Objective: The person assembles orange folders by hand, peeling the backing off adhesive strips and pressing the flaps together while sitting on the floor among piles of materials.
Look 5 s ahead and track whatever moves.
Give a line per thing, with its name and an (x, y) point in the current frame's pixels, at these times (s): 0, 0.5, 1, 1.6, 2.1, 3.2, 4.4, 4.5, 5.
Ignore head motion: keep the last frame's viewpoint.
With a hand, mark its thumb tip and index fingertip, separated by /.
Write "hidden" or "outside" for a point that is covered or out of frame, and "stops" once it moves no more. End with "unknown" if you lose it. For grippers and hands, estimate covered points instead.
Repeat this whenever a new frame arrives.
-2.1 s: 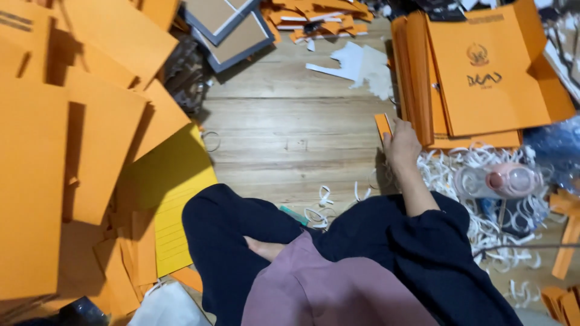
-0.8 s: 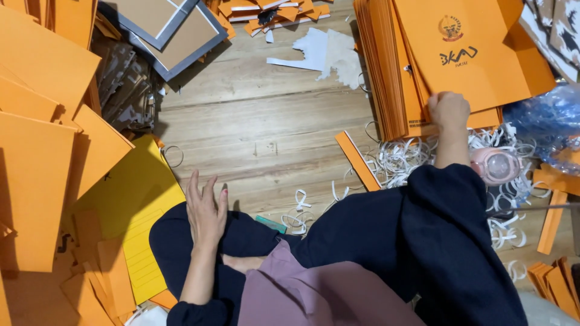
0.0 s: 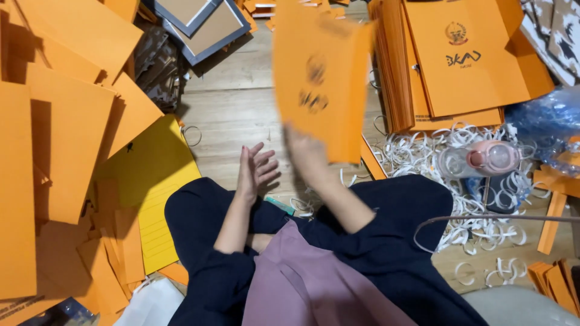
orange folder with printed logo: (321, 83) (296, 116) (293, 106) (247, 108) (235, 111) stops
orange adhesive flap strip: (372, 159) (372, 159) (372, 159) (363, 148) (381, 118) (313, 137) (300, 162) (294, 151) (296, 152)
left hand: (247, 145)/(260, 143) (258, 164)/(257, 157) (265, 157)/(244, 137) (233, 153)/(243, 166) (221, 181)/(172, 191) (288, 158)/(273, 145) (274, 170)/(274, 171) stops
right hand: (292, 138)/(289, 125) (324, 158)/(347, 141) (315, 129)/(314, 113) (365, 139)/(369, 134) (383, 134)/(383, 134) (312, 156)/(314, 156) (301, 160)/(297, 151) (295, 166)/(290, 156) (282, 175)/(282, 173)

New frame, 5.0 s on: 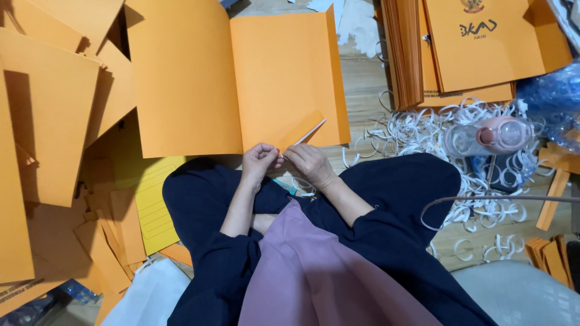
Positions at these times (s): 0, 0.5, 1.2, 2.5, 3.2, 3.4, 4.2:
orange adhesive flap strip: (298, 132) (298, 135) (297, 136) (292, 122) (289, 130) (306, 128) (418, 128)
left hand: (278, 151)/(276, 151) (279, 151)/(277, 151) (279, 151)/(277, 151) (265, 145)/(261, 147) (298, 144)/(278, 134) (270, 135)/(255, 129) (346, 158)/(358, 138)
right hand: (285, 156)/(285, 154) (284, 156)/(286, 155) (285, 157)/(286, 156) (479, 125)/(481, 119) (320, 139)/(319, 136) (339, 130)/(341, 126) (406, 108)/(380, 101)

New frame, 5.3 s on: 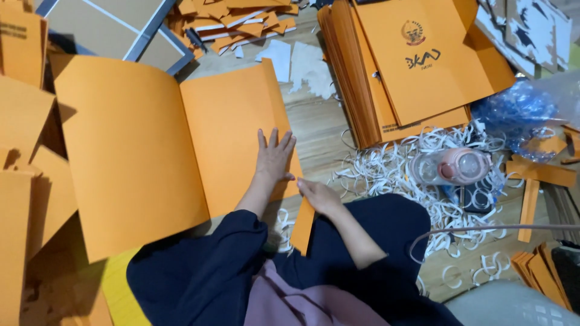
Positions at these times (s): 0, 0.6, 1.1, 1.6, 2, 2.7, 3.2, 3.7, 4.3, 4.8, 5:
orange folder with printed logo: (195, 149) (197, 132) (196, 131) (198, 150) (195, 152) (198, 146) stops
orange adhesive flap strip: (304, 223) (301, 230) (299, 230) (301, 230) (299, 217) (261, 185) (269, 182) stops
left hand: (295, 181)/(294, 140) (292, 129)/(284, 81) (289, 110)/(282, 80) (287, 187)/(300, 167) (249, 219)/(249, 197) (228, 194)/(226, 193) (242, 197)/(239, 196) stops
right hand: (298, 182)/(296, 180) (298, 177)/(302, 173) (297, 175)/(302, 172) (297, 180)/(301, 196) (298, 180)/(305, 186) (295, 180)/(296, 175) (303, 167)/(302, 165) (297, 174)/(300, 169) (297, 179)/(301, 175) stops

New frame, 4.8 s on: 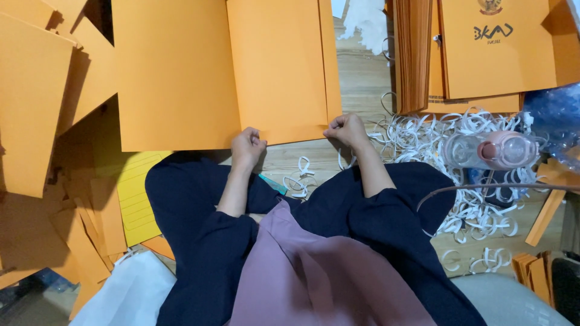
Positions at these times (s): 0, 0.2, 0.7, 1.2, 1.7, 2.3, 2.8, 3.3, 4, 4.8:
left hand: (264, 142)/(261, 137) (264, 142)/(261, 137) (264, 142)/(261, 136) (264, 142)/(261, 136) (265, 142)/(262, 136) (264, 142)/(260, 136) (264, 142)/(260, 136) (264, 142)/(260, 137) (275, 140)/(277, 126) (293, 155)/(296, 143)
right hand: (323, 133)/(328, 130) (324, 133)/(328, 131) (324, 133)/(329, 132) (324, 135)/(330, 132) (325, 135)/(330, 133) (325, 133)/(331, 132) (325, 133)/(330, 132) (324, 133)/(329, 133) (324, 132)/(330, 133) (308, 149)/(309, 143)

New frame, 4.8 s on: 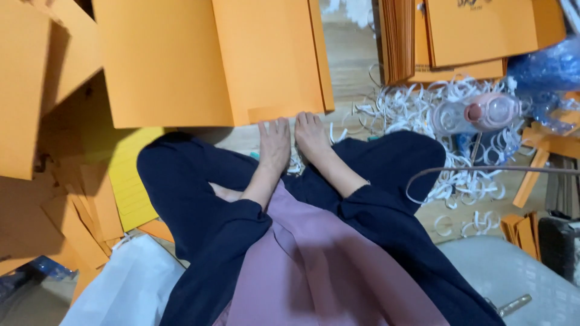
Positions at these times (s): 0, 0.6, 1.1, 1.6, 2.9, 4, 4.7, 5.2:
orange folder with printed logo: (222, 53) (222, 53) (221, 63) (221, 59) (301, 6) (305, 39) (303, 41) (306, 37)
orange adhesive flap strip: (283, 112) outside stops
left hand: (284, 137)/(286, 125) (255, 140)/(248, 130) (215, 114)/(191, 125) (235, 118)/(225, 125) unknown
right hand: (298, 131)/(299, 125) (316, 127)/(317, 124) (322, 119)/(321, 111) (314, 122)/(312, 108) (364, 73)/(365, 70) (309, 128)/(309, 125) (290, 169)/(291, 160) (321, 125)/(323, 102)

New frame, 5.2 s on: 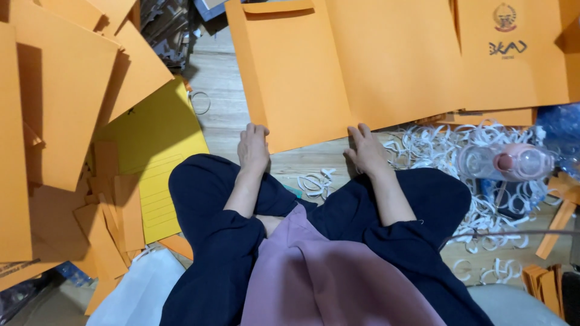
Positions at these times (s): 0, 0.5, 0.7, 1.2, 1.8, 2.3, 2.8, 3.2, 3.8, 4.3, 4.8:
plain orange paper strip: (129, 213) (129, 213) (130, 214) (123, 205) (152, 187) (139, 143) stops
orange adhesive flap strip: hidden hidden hidden hidden hidden hidden outside outside (155, 150) (195, 165) (309, 142)
orange adhesive flap strip: hidden hidden hidden hidden hidden hidden hidden outside (143, 189) stops
left hand: (265, 144)/(265, 134) (151, 165)/(132, 162) (138, 208)/(119, 204) (122, 203)/(116, 203) (194, 138)/(188, 125) outside outside outside (152, 179)/(139, 158) (189, 185)/(185, 163) (277, 147)/(275, 149)
right hand: (347, 150)/(351, 128) (343, 146)/(350, 124) (341, 149)/(345, 128) (343, 151)/(346, 136) (337, 115)/(341, 100) (318, 108)/(325, 86) (320, 105)/(327, 83) (316, 110)/(322, 88) (321, 130)/(328, 106) (310, 141)/(307, 132) (324, 135)/(331, 134)

